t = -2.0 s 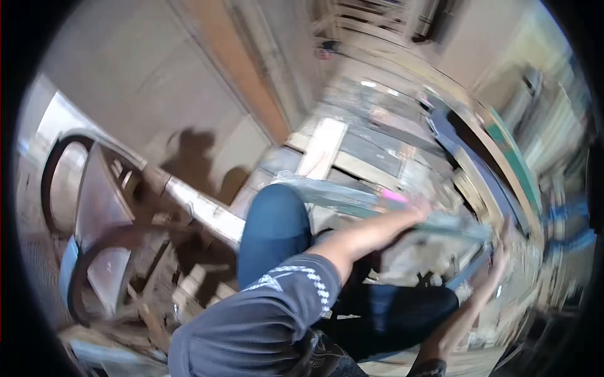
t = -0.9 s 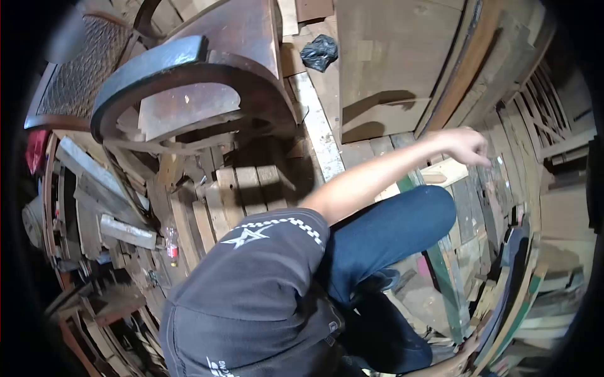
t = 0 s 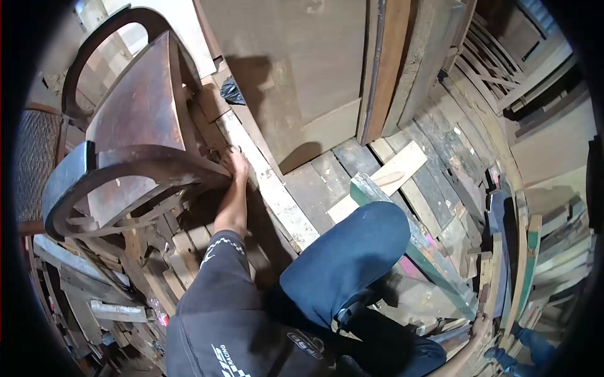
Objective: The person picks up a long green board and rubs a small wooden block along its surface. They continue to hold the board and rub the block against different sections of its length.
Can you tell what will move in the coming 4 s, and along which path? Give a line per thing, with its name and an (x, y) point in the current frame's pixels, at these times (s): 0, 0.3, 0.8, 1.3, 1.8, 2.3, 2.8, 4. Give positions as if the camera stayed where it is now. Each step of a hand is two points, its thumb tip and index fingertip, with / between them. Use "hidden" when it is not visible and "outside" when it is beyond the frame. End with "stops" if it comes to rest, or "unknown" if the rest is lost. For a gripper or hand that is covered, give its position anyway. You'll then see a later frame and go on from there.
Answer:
small wooden block: (483, 300) (487, 295) (492, 299) (486, 304) (484, 303) (492, 302) (512, 303) (477, 298)
reddish sandpaper piece: hidden (246, 141) (283, 111) (536, 206) (516, 321) (483, 369) outside outside
left hand: (241, 152)/(235, 151) (242, 141)/(238, 143) (284, 119)/(279, 116) (554, 216)/(549, 213) (523, 334)/(522, 332) outside outside (412, 237)/(417, 215)
right hand: (480, 312)/(483, 312) (482, 309)/(485, 309) (483, 312)/(489, 301) (478, 313)/(476, 313) (476, 311)/(469, 316) (483, 307)/(480, 305) (491, 323)/(489, 318) (469, 309)/(469, 308)

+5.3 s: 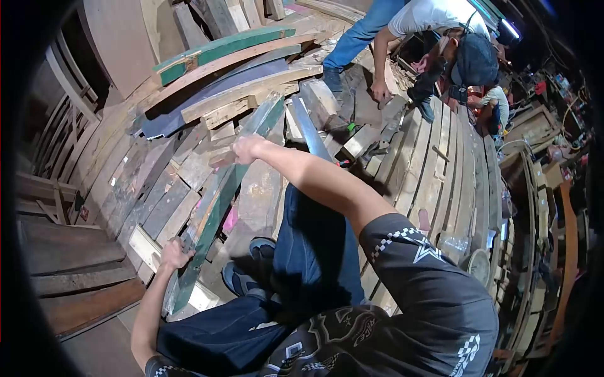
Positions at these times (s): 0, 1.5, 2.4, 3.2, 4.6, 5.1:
long green board: (217, 196) (206, 207) (190, 207) (197, 198) (183, 234) (184, 234)
small wooden block: (224, 156) (223, 160) (241, 145) (226, 175) (221, 142) (197, 216)
left hand: (193, 254)/(180, 247) (194, 252)/(182, 238) (187, 261)/(172, 242) (187, 284)/(169, 262) (178, 299)/(160, 283) (185, 290)/(165, 275)
right hand: (240, 159)/(239, 152) (236, 165)/(238, 151) (254, 161)/(256, 143) (245, 185)/(237, 168) (242, 140)/(235, 129) (215, 224)/(216, 209)

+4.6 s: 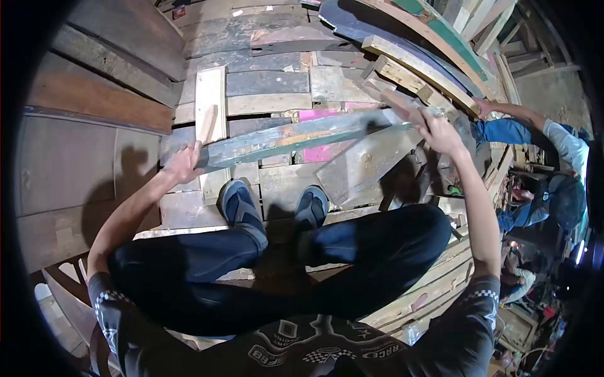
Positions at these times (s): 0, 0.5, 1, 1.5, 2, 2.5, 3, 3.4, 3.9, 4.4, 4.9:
long green board: (294, 137) (294, 136) (285, 137) (290, 140) (291, 141) (288, 143) (295, 140) (301, 138) (301, 138) (304, 138) (309, 136)
small wooden block: (401, 105) (317, 133) (339, 130) (318, 136) (297, 145) (250, 153) (260, 165) stops
left hand: (199, 172)/(196, 141) (218, 174)/(210, 139) (211, 169)/(202, 145) (216, 181)/(203, 157) (200, 134)/(192, 132) (251, 159)/(246, 129) stops
right hand: (420, 127)/(422, 111) (327, 159)/(341, 148) (337, 155)/(351, 145) (324, 166)/(336, 148) (308, 174)/(318, 157) (255, 179)/(266, 164) (509, 309)/(458, 313) (488, 325)/(437, 340) (492, 308)/(449, 327) (490, 311)/(455, 325) (493, 312)/(466, 337)

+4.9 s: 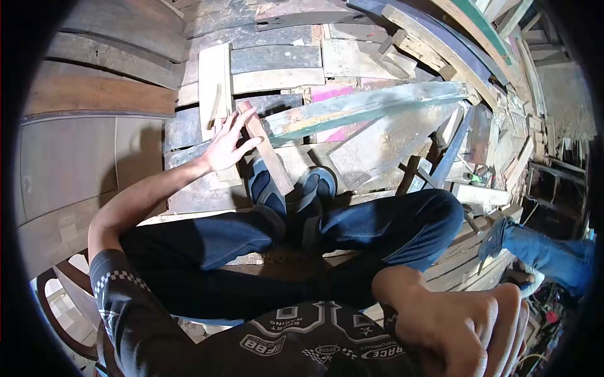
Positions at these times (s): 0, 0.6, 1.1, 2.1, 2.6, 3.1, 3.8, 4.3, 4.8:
long green board: (319, 115) (323, 115) (353, 116) (368, 118) (369, 115) (366, 117) (369, 118) (347, 120) (330, 116)
right hand: outside (499, 372)/(478, 364) unknown

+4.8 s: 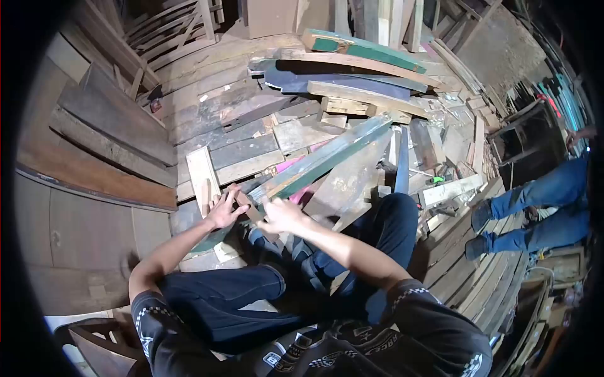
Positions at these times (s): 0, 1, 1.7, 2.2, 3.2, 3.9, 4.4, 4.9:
long green board: (291, 177) (291, 178) (293, 177) (291, 179) (281, 184) (279, 186) (280, 184) (285, 182)
small wooden block: (252, 211) (302, 167) (335, 146) (357, 124) (320, 154) (310, 160) (316, 154) (306, 168)
left hand: (247, 209)/(239, 187) (245, 224)/(233, 199) (243, 224)/(231, 201) (240, 223)/(231, 202) (240, 221)/(231, 202) (239, 210)/(237, 199) stops
right hand: (262, 223)/(268, 198) (319, 181)/(324, 169) (355, 149)/(354, 144) (361, 131)/(367, 129) (343, 162)/(345, 157) (329, 171)/(333, 167) (325, 177)/(327, 168) (328, 182)/(332, 174)

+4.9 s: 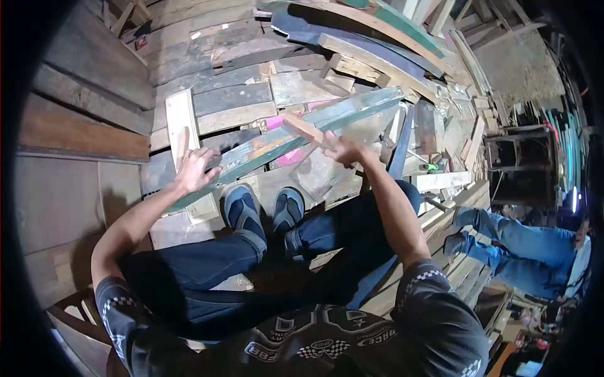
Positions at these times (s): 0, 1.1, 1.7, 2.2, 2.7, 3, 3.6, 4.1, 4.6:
long green board: (278, 143) (287, 138) (286, 138) (290, 136) (312, 132) (311, 133) (285, 138) (273, 142) (250, 144)
small wooden block: (305, 130) (366, 111) (390, 100) (362, 111) (384, 99) (390, 99) (390, 103) (336, 109) (281, 124)
left hand: (218, 170)/(218, 157) (216, 170)/(216, 155) (216, 171)/(215, 156) (217, 171)/(217, 157) (215, 170)/(216, 158) (215, 171)/(217, 158) (217, 171)/(215, 157) (217, 189)/(212, 157) (189, 181)/(186, 157)
right hand: (329, 151)/(333, 142) (375, 132)/(378, 126) (389, 119)/(395, 119) (378, 126)/(380, 126) (384, 112)/(388, 114) (385, 112)/(391, 112) (391, 117)/(399, 116) (349, 123)/(356, 122) (288, 147)/(304, 147)

